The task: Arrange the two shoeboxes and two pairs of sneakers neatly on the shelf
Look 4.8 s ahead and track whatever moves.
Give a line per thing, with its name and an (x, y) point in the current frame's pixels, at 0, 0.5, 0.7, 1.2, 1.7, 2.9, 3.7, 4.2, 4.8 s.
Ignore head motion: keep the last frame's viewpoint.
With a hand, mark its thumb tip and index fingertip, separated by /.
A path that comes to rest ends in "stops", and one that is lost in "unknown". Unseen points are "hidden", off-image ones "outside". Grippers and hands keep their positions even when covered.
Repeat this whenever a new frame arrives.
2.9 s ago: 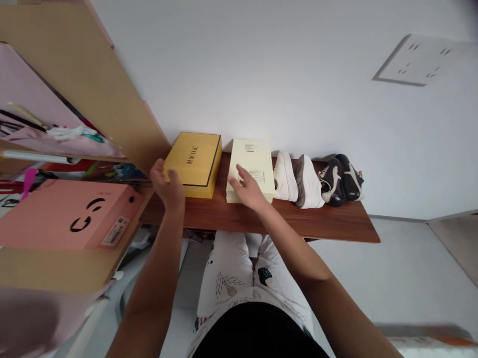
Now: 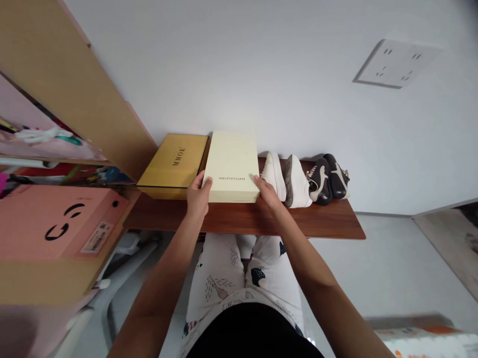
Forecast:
white sneaker: (274, 176) (274, 176) (274, 176) (274, 176) (274, 176) (265, 171) (263, 170) stops
white sneaker: (297, 183) (297, 183) (297, 183) (297, 183) (296, 183) (286, 174) stops
dark sneaker with cream stripe: (337, 177) (337, 177) (337, 177) (337, 177) (337, 177) (337, 177) (337, 177) (337, 173) (347, 173)
left hand: (211, 178)/(207, 171) (211, 183)/(208, 176) (211, 182)/(208, 176) (225, 186)/(215, 171) (279, 197)/(264, 187) (273, 192)/(272, 187) (269, 192)/(269, 186) (312, 200)/(311, 187) (326, 204)/(322, 197)
right hand: (256, 176)/(248, 179) (250, 184)/(245, 185) (249, 184)/(245, 184) (272, 184)/(271, 178) (297, 205)/(305, 197) (288, 195)/(290, 189) (283, 195)/(284, 188) (336, 183)/(344, 176) (342, 195)/(342, 185)

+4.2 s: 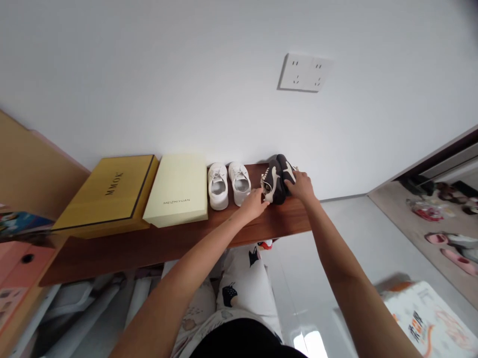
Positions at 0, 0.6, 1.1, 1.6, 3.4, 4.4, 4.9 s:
white sneaker: (240, 183) (240, 183) (240, 183) (240, 183) (235, 180) (250, 194) (248, 191)
dark sneaker with cream stripe: (272, 181) (270, 177) (262, 179) (262, 175) (263, 179) (263, 179) (263, 173)
left hand: (267, 203)/(264, 191) (281, 203)/(278, 197) (272, 199)/(271, 194) (270, 193)/(271, 189) (175, 223)/(154, 219) (223, 204)/(218, 196) (271, 179)/(272, 178)
right hand: (286, 182)/(293, 174) (295, 191)/(294, 182) (286, 196)/(283, 187) (286, 194)/(282, 186) (221, 202)/(227, 189) (273, 201)/(273, 199) (300, 181)/(297, 181)

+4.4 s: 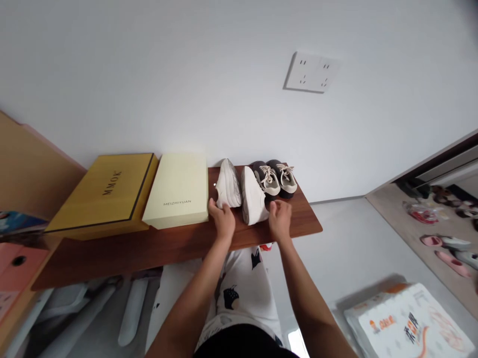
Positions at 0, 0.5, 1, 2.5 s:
dark sneaker with cream stripe: (266, 179) (266, 174) (276, 178) (273, 181)
dark sneaker with cream stripe: (284, 178) (295, 174) (293, 177) (289, 179)
left hand: (226, 205)/(220, 197) (275, 180)/(275, 179) (265, 185)/(262, 174) (153, 226)/(159, 221)
right hand: (276, 202)/(276, 201) (303, 182)/(300, 182) (293, 188)/(301, 185) (190, 204)/(201, 191)

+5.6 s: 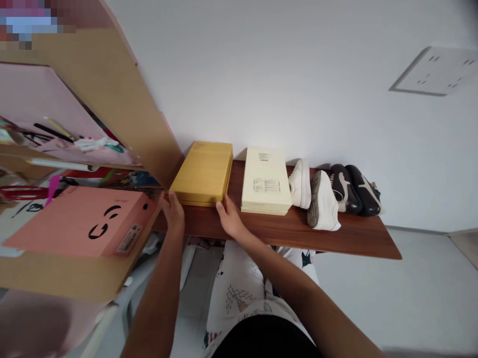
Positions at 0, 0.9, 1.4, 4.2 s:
right hand: (217, 204)/(222, 195) (244, 287)/(241, 283) (251, 273)/(246, 266) (191, 182)/(209, 172)

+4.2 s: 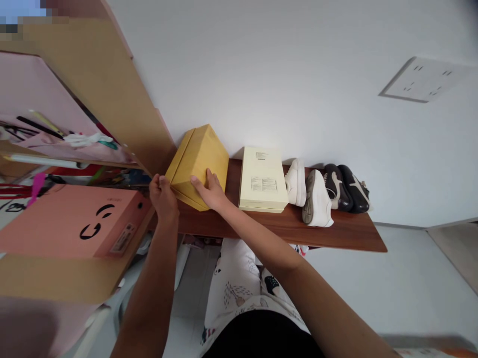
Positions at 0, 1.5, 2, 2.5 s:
right hand: (191, 180)/(208, 171) (209, 194)/(220, 190) (207, 194)/(213, 189) (209, 189)/(214, 187)

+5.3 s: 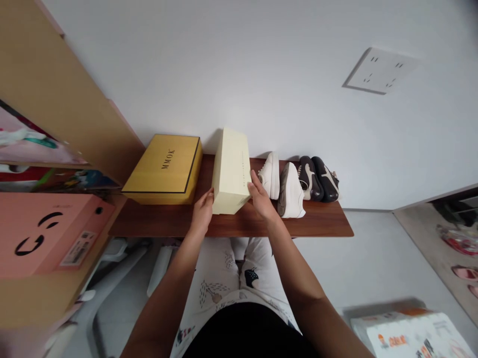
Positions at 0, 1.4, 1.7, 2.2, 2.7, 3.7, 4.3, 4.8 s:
cream shoebox: (232, 171) (220, 176) stops
white sneaker: (270, 176) (270, 176) (270, 176) (270, 176) (267, 174) (262, 170) (258, 174) (258, 173)
white sneaker: (291, 192) (291, 192) (291, 192) (291, 192) (291, 192) (283, 175) (278, 176) (278, 175)
left hand: (210, 193)/(214, 190) (203, 192)/(199, 188) (203, 188)/(200, 185) (205, 206)/(201, 202) unknown
right hand: (249, 182)/(251, 171) (238, 194)/(235, 194) (237, 191)/(235, 191) (259, 198)/(257, 192) (288, 213)/(297, 207) (280, 198)/(282, 189) (276, 197)/(276, 188) (277, 196)/(277, 186)

